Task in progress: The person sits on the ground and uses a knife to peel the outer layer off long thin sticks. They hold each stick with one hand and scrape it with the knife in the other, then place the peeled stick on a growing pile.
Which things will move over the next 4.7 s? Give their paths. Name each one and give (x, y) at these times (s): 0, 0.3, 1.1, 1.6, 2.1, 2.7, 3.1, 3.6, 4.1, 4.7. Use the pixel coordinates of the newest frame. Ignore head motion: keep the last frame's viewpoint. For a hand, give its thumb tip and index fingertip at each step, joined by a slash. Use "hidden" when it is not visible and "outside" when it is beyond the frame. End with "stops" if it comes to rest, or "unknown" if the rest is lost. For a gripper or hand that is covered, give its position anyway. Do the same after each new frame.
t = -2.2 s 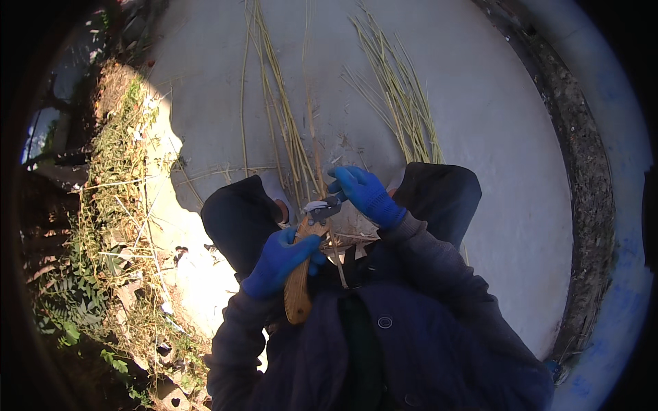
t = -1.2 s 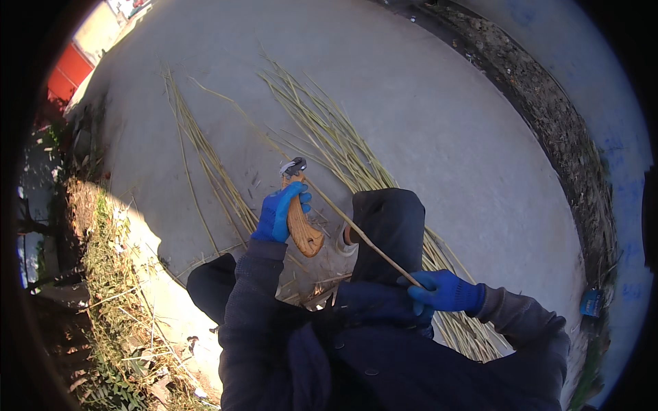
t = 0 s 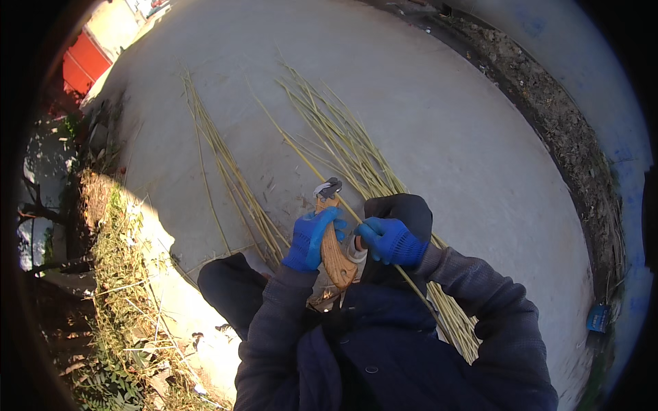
wooden-handled peeling knife: (330, 236) (322, 222) (348, 236) (274, 188) (349, 236) (241, 188) (183, 191) (139, 222) (222, 213) (235, 224)
long thin stick: (344, 203) (349, 207) (345, 173) (315, 181) (354, 181) (302, 196) (291, 213) (345, 187) (413, 220) (381, 161)
left hand: (328, 209)/(335, 208) (323, 199)/(330, 197) (356, 211)/(357, 213) (276, 161)/(280, 161) (357, 211)/(357, 213) (233, 164)/(239, 160) (169, 173)/(176, 168) (128, 210)/(135, 202) (219, 199)/(225, 192) (232, 202)/(238, 202)
right hand: (363, 231)/(362, 237) (382, 253)/(387, 252) (398, 249)/(390, 242) (438, 318)/(433, 306) (382, 233)/(377, 232) (414, 298)/(404, 283) (438, 294)/(431, 286) (462, 262)/(459, 254) (393, 204)/(395, 205) (394, 176)/(403, 176)

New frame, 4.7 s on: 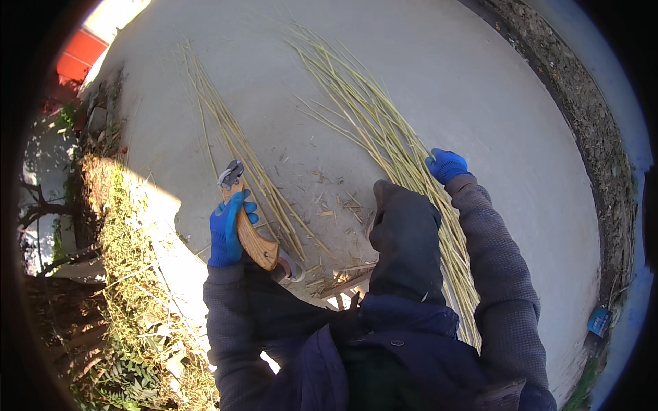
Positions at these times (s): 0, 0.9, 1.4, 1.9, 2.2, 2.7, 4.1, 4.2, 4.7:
wooden-handled peeling knife: (243, 220) (214, 246) (218, 246) (225, 244) (222, 238) (231, 239) (300, 337) (299, 336) (290, 336)
long thin stick: hidden (204, 149) (204, 149) (204, 149) (212, 121) (223, 101) (256, 134) (255, 134) (248, 163)
left hand: (238, 196)/(245, 192) (208, 239)/(224, 242) (216, 238)/(229, 234) (224, 240)/(234, 239) (222, 231)/(232, 230) (221, 216)/(230, 213) (311, 339)/(308, 331) (313, 337)/(307, 328) (306, 337)/(294, 326)
right hand: (426, 158)/(434, 158) (313, 237)/(323, 232) (328, 225)/(333, 223) (324, 237)/(330, 233) (324, 226)/(329, 226) (299, 149)/(295, 161) (235, 208)/(255, 209) (238, 212)/(257, 213) (261, 256)/(269, 249)

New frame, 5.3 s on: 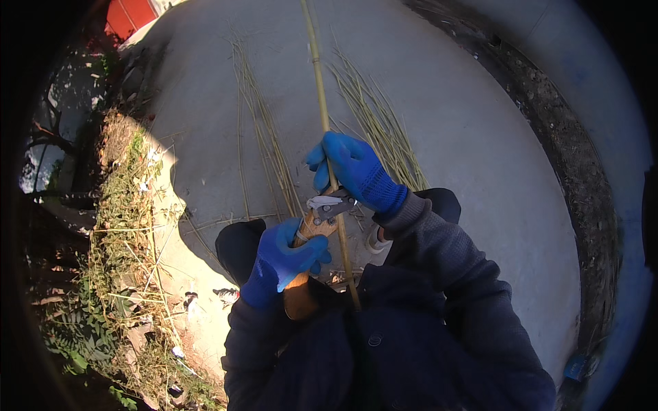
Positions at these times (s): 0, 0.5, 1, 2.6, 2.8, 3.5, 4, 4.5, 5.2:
wooden-handled peeling knife: (306, 250) (321, 183) (248, 142) (259, 134) (325, 165) (211, 123) (120, 147) (243, 178) (270, 190)
long thin stick: (326, 128) (296, 65) (422, 98) (484, 88) (414, 121) (384, 146) (460, 160) (510, 237) (420, 132)
left hand: (323, 242)/(323, 238) (328, 164)/(332, 165) (247, 116)/(255, 114) (259, 111)/(264, 111) (326, 138)/(332, 139) (205, 99)/(209, 98) (107, 129)/(112, 126) (246, 161)/(250, 156) (270, 167)/(275, 169)
right hand: (332, 136)/(315, 158) (349, 184)/(349, 168) (448, 300)/(447, 288) (458, 315)/(455, 300) (437, 269)/(426, 250) (474, 332)/(477, 324) (514, 341)/(516, 336) (464, 242)/(465, 242) (419, 141)/(423, 141)

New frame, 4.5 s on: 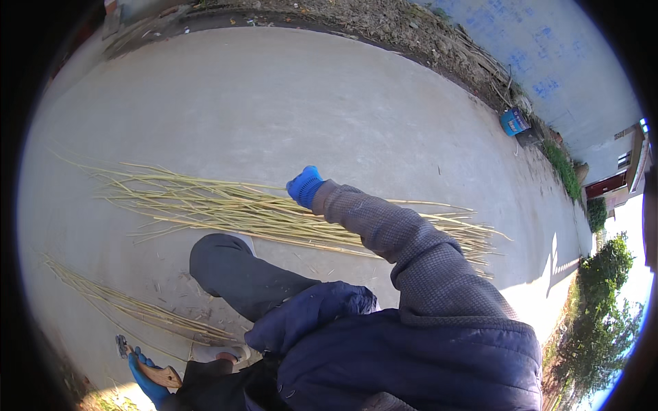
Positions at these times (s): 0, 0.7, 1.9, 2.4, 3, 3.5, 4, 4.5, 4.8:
wooden-handled peeling knife: (146, 367) (157, 362) (154, 381) (156, 372) (199, 387) (244, 396) (227, 398) (182, 380) (140, 364)
long thin stick: (288, 189) (167, 190) hidden hidden hidden hidden hidden hidden hidden
long thin stick: hidden hidden (149, 313) (120, 300) (116, 288) (118, 309) (135, 330) (144, 354) (133, 327)
left hand: (132, 361)/(130, 348) (138, 354)/(143, 345) (142, 374)/(149, 363) (136, 367)/(143, 355) (183, 377)/(192, 368) (243, 388)/(248, 384) (221, 389)/(224, 384) (164, 377)/(168, 367) (120, 358)/(123, 344)
right hand: (297, 194)/(298, 192) (169, 192)/(174, 185) (186, 313)/(193, 316) (185, 287)/(201, 296) (160, 308)/(173, 312) (127, 325)/(136, 324) (168, 347)/(166, 343) (235, 356)/(224, 355) (267, 314)/(260, 311)

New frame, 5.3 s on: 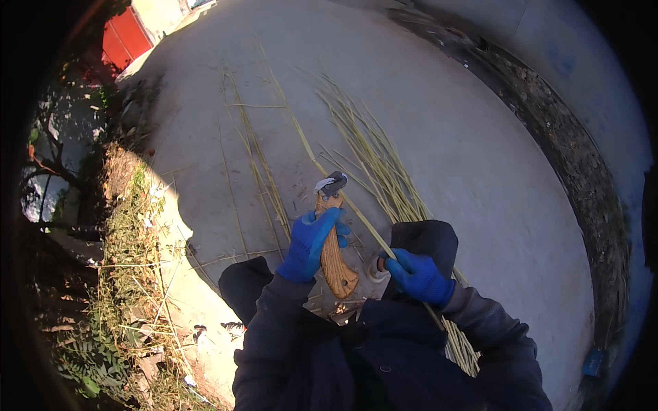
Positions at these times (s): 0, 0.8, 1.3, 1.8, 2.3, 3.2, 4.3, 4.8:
wooden-handled peeling knife: (330, 238) (330, 241) (280, 222) (282, 216) (290, 234) (168, 253) (244, 244) (226, 241)
long thin stick: (344, 197) (334, 197) (296, 207) (321, 209) (329, 218) (447, 239) (455, 268) hidden
left hand: (331, 210)/(336, 213) (332, 215)/(339, 218) (274, 200)/(280, 198) (276, 194)/(284, 193) (287, 210)/(296, 208) (158, 239)/(161, 229) (241, 222)/(246, 216) (218, 221)/(230, 221)
right hand: (388, 267)/(383, 256) (381, 266)/(371, 256) (397, 304)/(397, 299) (426, 302)/(417, 288) (415, 294)/(410, 289) (489, 284)/(486, 276) (472, 294)/(474, 291) (345, 199)/(352, 196)

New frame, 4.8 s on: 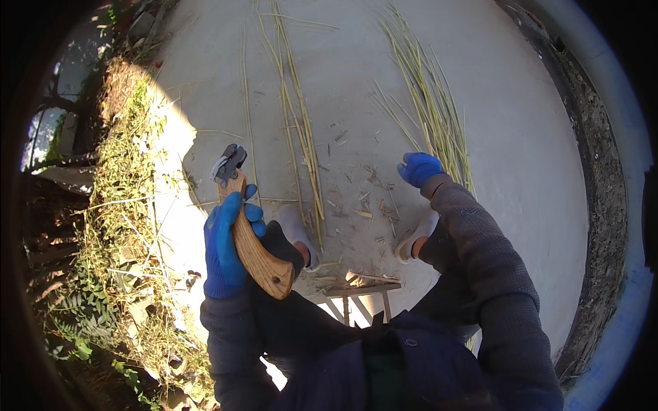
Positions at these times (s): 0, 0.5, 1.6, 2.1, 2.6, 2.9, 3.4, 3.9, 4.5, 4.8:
wooden-handled peeling knife: (243, 228) (239, 233) (269, 228) (350, 362) (352, 353) (356, 363) (368, 362) (377, 326) (388, 294) (351, 227)
long thin stick: hidden (281, 102) (396, 63) (449, 128) (440, 163) (469, 204) (487, 208) (455, 152) (396, 134) (402, 192)
left hand: (233, 199)/(250, 192) (239, 224)/(255, 232) (265, 197)/(275, 191) (368, 360)/(367, 353) (369, 358)/(362, 349) (371, 368)/(362, 357) (377, 374)/(362, 364) (401, 324)/(396, 312) (407, 283)/(405, 269) (358, 201)/(360, 184)
right hand: (400, 166)/(407, 163) (321, 206)/(332, 203) (433, 239)/(408, 238) (442, 259)/(412, 238) (410, 287)/(406, 277) (412, 310)/(407, 299) (549, 188)/(514, 173) (450, 289)/(440, 263) (423, 297)/(426, 289) (446, 346)/(445, 339)

